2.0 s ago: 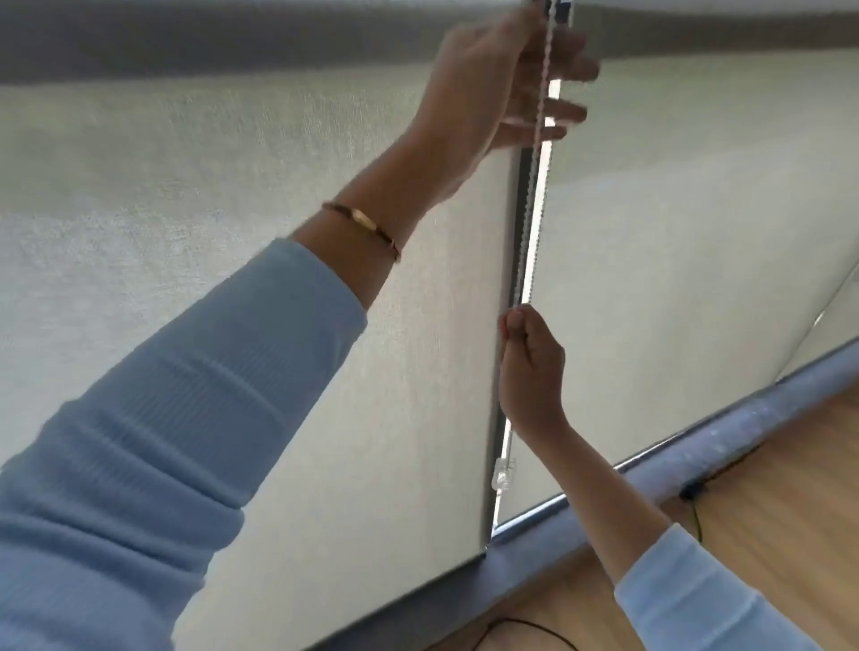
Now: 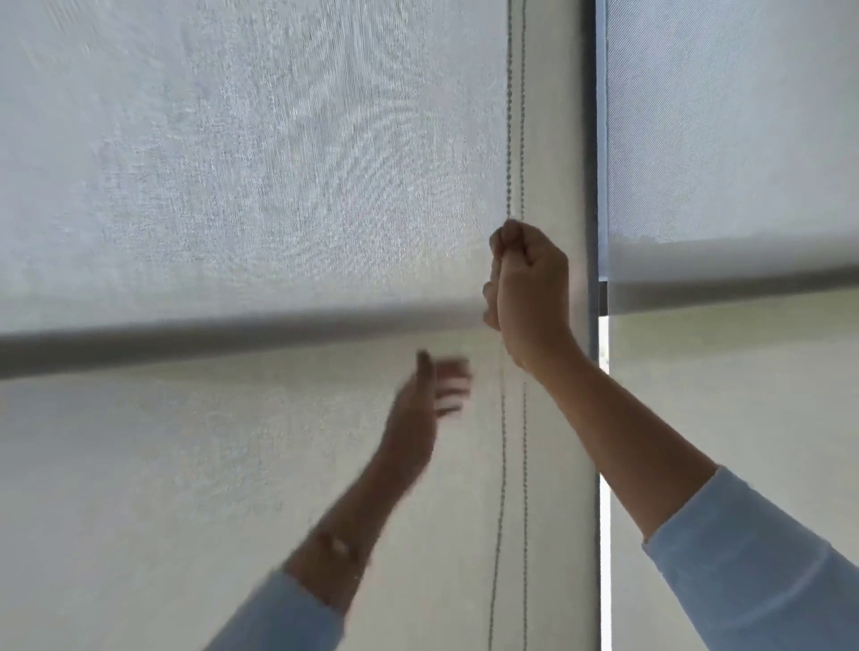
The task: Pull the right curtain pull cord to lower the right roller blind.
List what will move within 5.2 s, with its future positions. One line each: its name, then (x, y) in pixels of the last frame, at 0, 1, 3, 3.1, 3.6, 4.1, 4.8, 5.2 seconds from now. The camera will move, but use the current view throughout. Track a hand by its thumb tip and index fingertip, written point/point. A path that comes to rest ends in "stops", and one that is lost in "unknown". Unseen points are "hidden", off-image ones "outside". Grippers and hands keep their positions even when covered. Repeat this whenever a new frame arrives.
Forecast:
beaded pull cord loop: hidden (457, 270) hidden hidden (455, 292) (477, 293) (477, 313) (494, 315)
wide grey roller blind: hidden (300, 260) hidden hidden (284, 212) (293, 191) (291, 188) (279, 189)

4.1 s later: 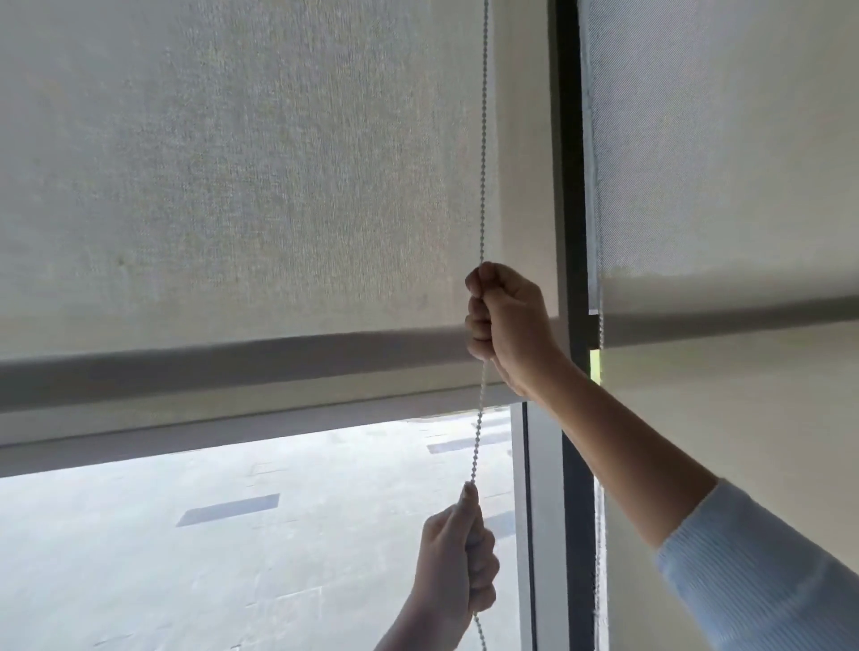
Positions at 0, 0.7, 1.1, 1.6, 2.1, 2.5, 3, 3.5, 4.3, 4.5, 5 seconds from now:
beaded pull cord loop: (482, 329) (480, 354) (502, 357) (459, 372) (480, 372) (474, 389) (521, 397) (510, 408) (485, 375) stops
wide grey roller blind: (282, 215) (281, 213) (268, 212) (268, 212) (268, 212) (268, 212) (255, 205) (248, 203) (233, 187) stops
left hand: (474, 487)/(453, 543) (491, 573)/(469, 629) (493, 577)/(469, 633) (456, 561)/(444, 627) (470, 554)/(469, 619) (461, 570)/(459, 642) (485, 586)/outside (476, 593)/outside (427, 565)/(449, 569) (270, 521)/(243, 463) unknown
right hand: (485, 306)/(477, 298) (482, 381)/(480, 397) (498, 377)/(490, 396) (531, 404)/(518, 417) (519, 427)/(509, 416) (521, 393)/(502, 387) (491, 417)/(478, 440) (487, 426)/(476, 450) (470, 424)/(486, 381) (346, 450)/(362, 390) outside

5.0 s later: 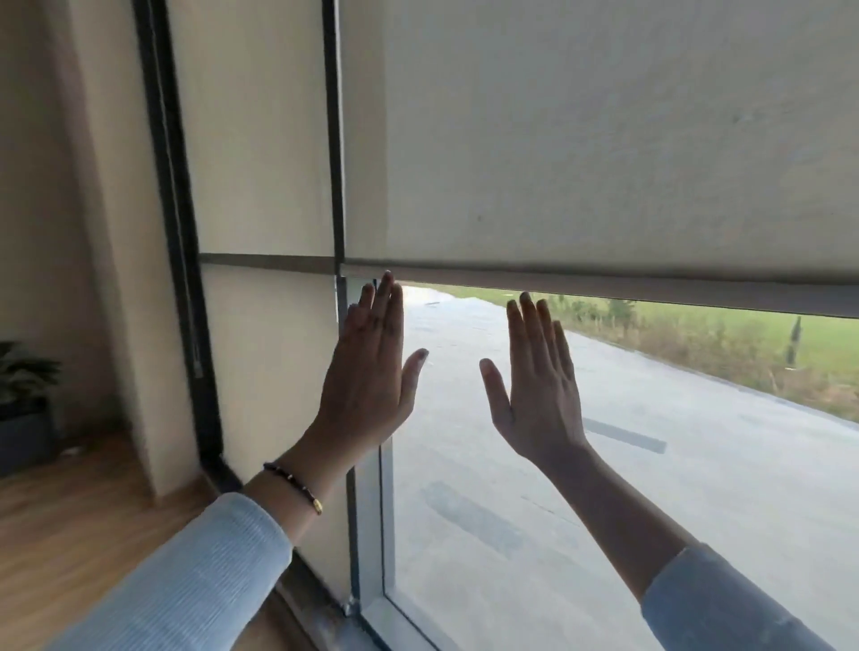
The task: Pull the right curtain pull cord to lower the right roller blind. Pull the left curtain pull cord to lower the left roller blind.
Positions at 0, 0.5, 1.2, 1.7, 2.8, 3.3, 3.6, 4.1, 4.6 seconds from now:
beaded pull cord loop: hidden hidden hidden hidden hidden hidden (195, 278) (161, 279) (122, 278)
grey roller blind: (268, 262) (268, 262) (268, 262) (268, 262) (268, 262) (268, 262) (268, 262) (268, 262) (125, 279)
left hand: (419, 347)/(393, 290) (187, 351)/(160, 304) (131, 316)/(109, 291) (112, 298)/(96, 277) (140, 279)/(134, 267) (164, 272)/(167, 271) (174, 268)/(178, 268) (144, 239)/(145, 249) (125, 274)/(119, 284)
right hand: (488, 358)/(518, 305) (235, 351)/(263, 308) (156, 316)/(167, 292) (135, 299)/(144, 283) (161, 280)/(167, 271) (190, 279)/(198, 279) (197, 280)/(192, 281) (160, 295)/(153, 295) (141, 329)/(135, 327)

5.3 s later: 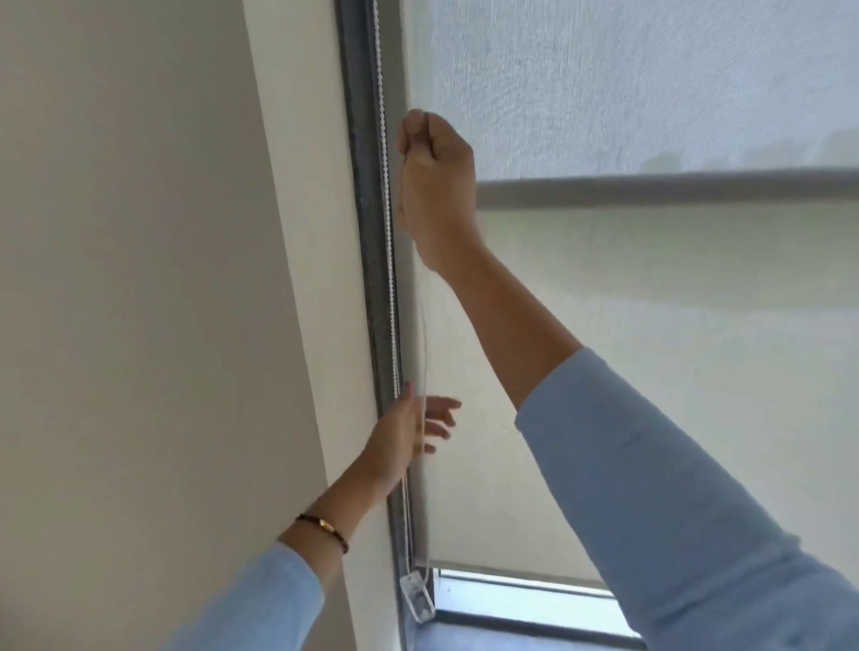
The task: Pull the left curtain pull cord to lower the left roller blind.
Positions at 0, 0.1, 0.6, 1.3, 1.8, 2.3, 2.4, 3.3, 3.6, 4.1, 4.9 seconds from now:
beaded pull cord loop: (407, 322) (403, 301) (357, 279) (430, 275) (411, 278) (431, 248) (435, 245) (558, 205) (545, 178) (587, 172) (540, 160)
grey roller blind: (638, 295) (643, 276) (657, 232) (660, 178) (656, 157) (727, 131) (730, 126) (814, 27) outside outside outside
left hand: (411, 381)/(459, 416) (379, 277)/(437, 300) outside (446, 392)/(428, 446) (458, 471)/(463, 523) (398, 102)/(466, 140) (403, 48)/(463, 94) outside/(509, 5) (530, 67)/(524, 146) (582, 210)/(563, 283) outside
right hand: (420, 134)/(408, 160) (419, 175)/(405, 193) (406, 513)/(383, 513) (424, 94)/(394, 100) (421, 244)/(401, 261) (440, 299)/(426, 310) (442, 306)/(432, 320) (529, 220)/(482, 185) outside (575, 32)/(563, 60) (549, 213)/(536, 218)

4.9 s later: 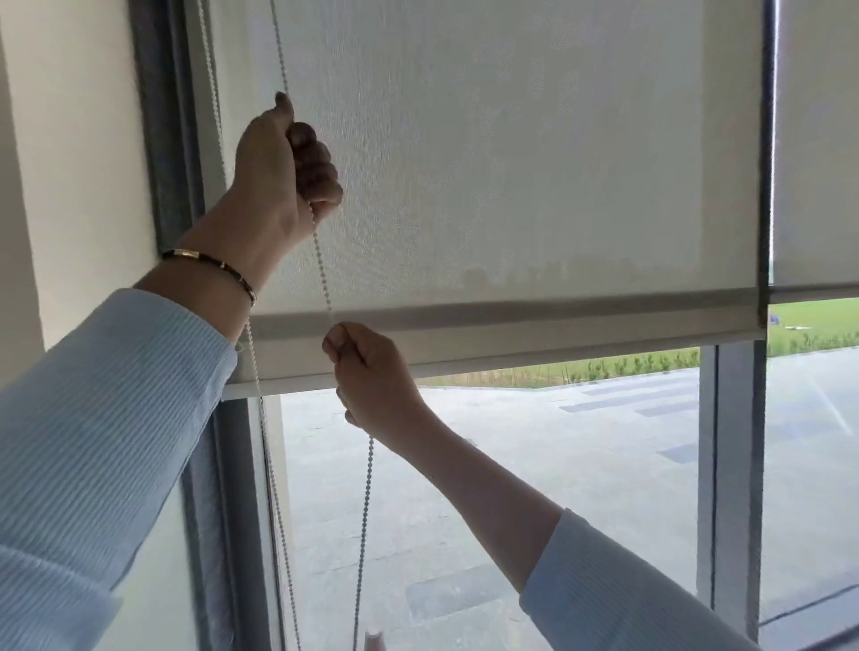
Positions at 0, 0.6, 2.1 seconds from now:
beaded pull cord loop: (333, 322) (325, 330) (305, 321)
grey roller blind: (490, 185) (490, 178) (484, 155)
left hand: (292, 106)/(299, 148) (292, 182)/(284, 238) (288, 256)/(281, 312)
right hand: (352, 356)/(337, 366) (353, 417)/(347, 440) (358, 475)/(349, 495)

